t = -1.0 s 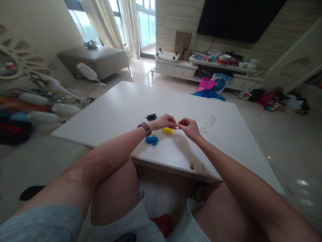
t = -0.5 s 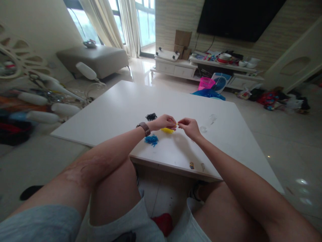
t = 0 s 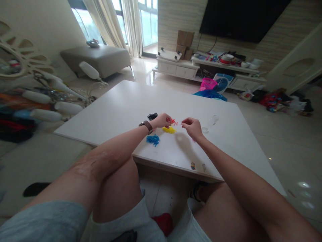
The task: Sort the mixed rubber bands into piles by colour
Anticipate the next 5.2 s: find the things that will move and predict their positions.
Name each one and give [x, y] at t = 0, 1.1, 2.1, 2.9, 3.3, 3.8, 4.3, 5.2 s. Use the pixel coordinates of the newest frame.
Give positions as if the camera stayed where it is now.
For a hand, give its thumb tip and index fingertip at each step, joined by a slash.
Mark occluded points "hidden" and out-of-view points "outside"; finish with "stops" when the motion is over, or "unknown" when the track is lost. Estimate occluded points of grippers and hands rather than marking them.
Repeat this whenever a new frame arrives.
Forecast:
left hand: [172, 127]/[171, 125] [172, 125]/[173, 126] [178, 126]/[178, 126] [149, 121]/[149, 121] [147, 123]/[147, 123] [148, 124]/[148, 124] [148, 124]/[149, 124] [161, 129]/[161, 127]
right hand: [182, 124]/[181, 124] [179, 124]/[180, 126] [178, 124]/[179, 125] [175, 129]/[172, 128] [176, 128]/[173, 127] [177, 128]/[175, 128] [177, 129]/[176, 128] [170, 129]/[169, 129]

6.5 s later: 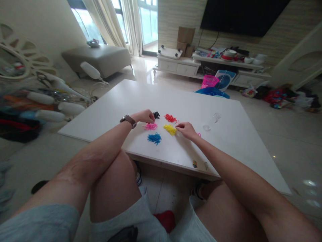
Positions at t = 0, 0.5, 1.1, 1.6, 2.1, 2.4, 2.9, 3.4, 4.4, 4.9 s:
clear plastic bottle: [211, 122] [211, 122] [211, 123] [184, 130] [176, 129] [180, 130] [184, 134] [183, 134] [177, 140] [175, 139]
bunch of blue rubber bands: hidden hidden hidden hidden hidden hidden [159, 138] [161, 137] [169, 133] [170, 134]
left hand: [153, 124]/[154, 123] [154, 122]/[155, 121] [158, 124]/[159, 123] [165, 133]/[167, 127] [178, 136]/[178, 126] [160, 139]/[161, 136] [157, 139]/[160, 139] [161, 138]/[162, 138] [169, 136]/[169, 136] [170, 137]/[170, 134]
right hand: [177, 128]/[175, 129] [202, 115]/[202, 111] [213, 116]/[214, 110] [184, 129]/[187, 117] [173, 131]/[176, 124] [178, 132]/[180, 127] [180, 136]/[180, 129] [180, 137]/[180, 131] [176, 141]/[174, 137] [173, 142]/[173, 135]

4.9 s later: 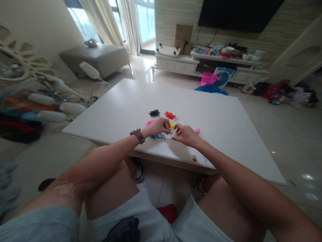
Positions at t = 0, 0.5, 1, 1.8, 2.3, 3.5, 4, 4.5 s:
clear plastic bottle: [176, 134] [176, 132] [175, 133] [176, 132] [176, 129] [181, 128] stops
bunch of blue rubber bands: [170, 131] [172, 130] [171, 131] [173, 130] [175, 126] [180, 135] stops
left hand: [171, 133]/[170, 131] [173, 132]/[174, 131] [173, 131]/[170, 129] [173, 128]/[173, 126] [169, 119]/[170, 117] [166, 130]/[171, 131] [166, 131]/[168, 134] [158, 138]/[162, 133]
right hand: [173, 138]/[173, 131] [173, 135]/[175, 129] [171, 136]/[174, 130] [172, 134]/[175, 129] [172, 130]/[176, 124] [176, 127]/[181, 122] stops

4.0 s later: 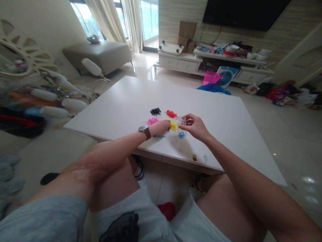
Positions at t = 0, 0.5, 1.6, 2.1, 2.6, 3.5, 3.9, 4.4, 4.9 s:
clear plastic bottle: [182, 128] [182, 128] [182, 136] [180, 136] [179, 135] [180, 135] [179, 135] [177, 129] [180, 126]
bunch of blue rubber bands: [182, 135] [182, 136] [193, 145] [190, 146] [189, 146] [188, 146] [188, 146] hidden hidden
bunch of blue rubber bands: hidden [161, 132] [170, 129] [173, 131] [174, 131] [174, 130] [174, 131] hidden hidden
left hand: [167, 130]/[169, 132] [158, 136]/[163, 131] [167, 130]/[169, 130] [171, 132]/[172, 132] [172, 130]/[173, 130] [173, 129]/[174, 127] [175, 128]/[176, 126] [167, 113]/[170, 110] [151, 129]/[154, 127]
right hand: [177, 127]/[182, 122] [176, 127]/[182, 122] [177, 138]/[177, 135] [174, 138]/[176, 134] [173, 137]/[175, 133] [173, 136]/[175, 132] [174, 135]/[175, 132] [175, 129]/[177, 123] [178, 125]/[183, 120]

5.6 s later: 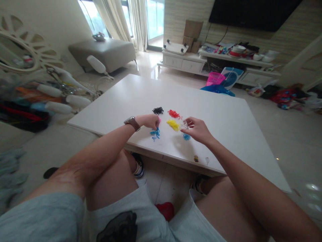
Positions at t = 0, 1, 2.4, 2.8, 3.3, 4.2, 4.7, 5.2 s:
clear plastic bottle: [186, 130] [182, 136] [182, 137] [183, 137] [186, 122] [187, 126] stops
bunch of blue rubber bands: [157, 130] [177, 128] [177, 130] [179, 132] hidden hidden hidden hidden
left hand: [154, 130]/[156, 130] [177, 132]/[176, 130] [178, 129]/[176, 126] [176, 125]/[175, 125] [172, 126]/[172, 126] [156, 132]/[160, 131] [155, 134]/[158, 133] [157, 132]/[158, 132]
right hand: [181, 130]/[183, 125] [178, 135]/[178, 132] [176, 135]/[177, 132] [175, 135]/[177, 131] [184, 121]/[189, 116] [183, 124]/[187, 120] stops

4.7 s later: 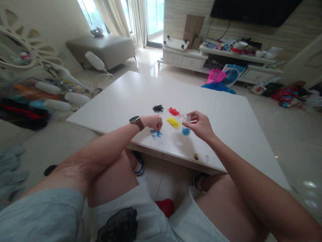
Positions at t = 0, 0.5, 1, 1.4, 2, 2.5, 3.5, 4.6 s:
clear plastic bottle: [186, 125] [186, 126] [184, 133] [183, 134] [182, 134] [182, 134] [179, 126] [180, 126]
bunch of blue rubber bands: [159, 132] [159, 129] [172, 123] [176, 127] [177, 128] [177, 129] hidden hidden
left hand: [155, 132]/[158, 131] [156, 130]/[157, 130] [170, 125]/[170, 125] [173, 128]/[174, 128] [174, 129]/[177, 127] [176, 126]/[177, 123] [153, 140]/[156, 134] [158, 136]/[159, 135]
right hand: [182, 123]/[187, 119] [181, 124]/[185, 120] [177, 134]/[179, 129] [175, 133]/[179, 128] [175, 134]/[178, 130] [175, 133]/[178, 129] [176, 127]/[181, 122] [177, 126]/[182, 121]

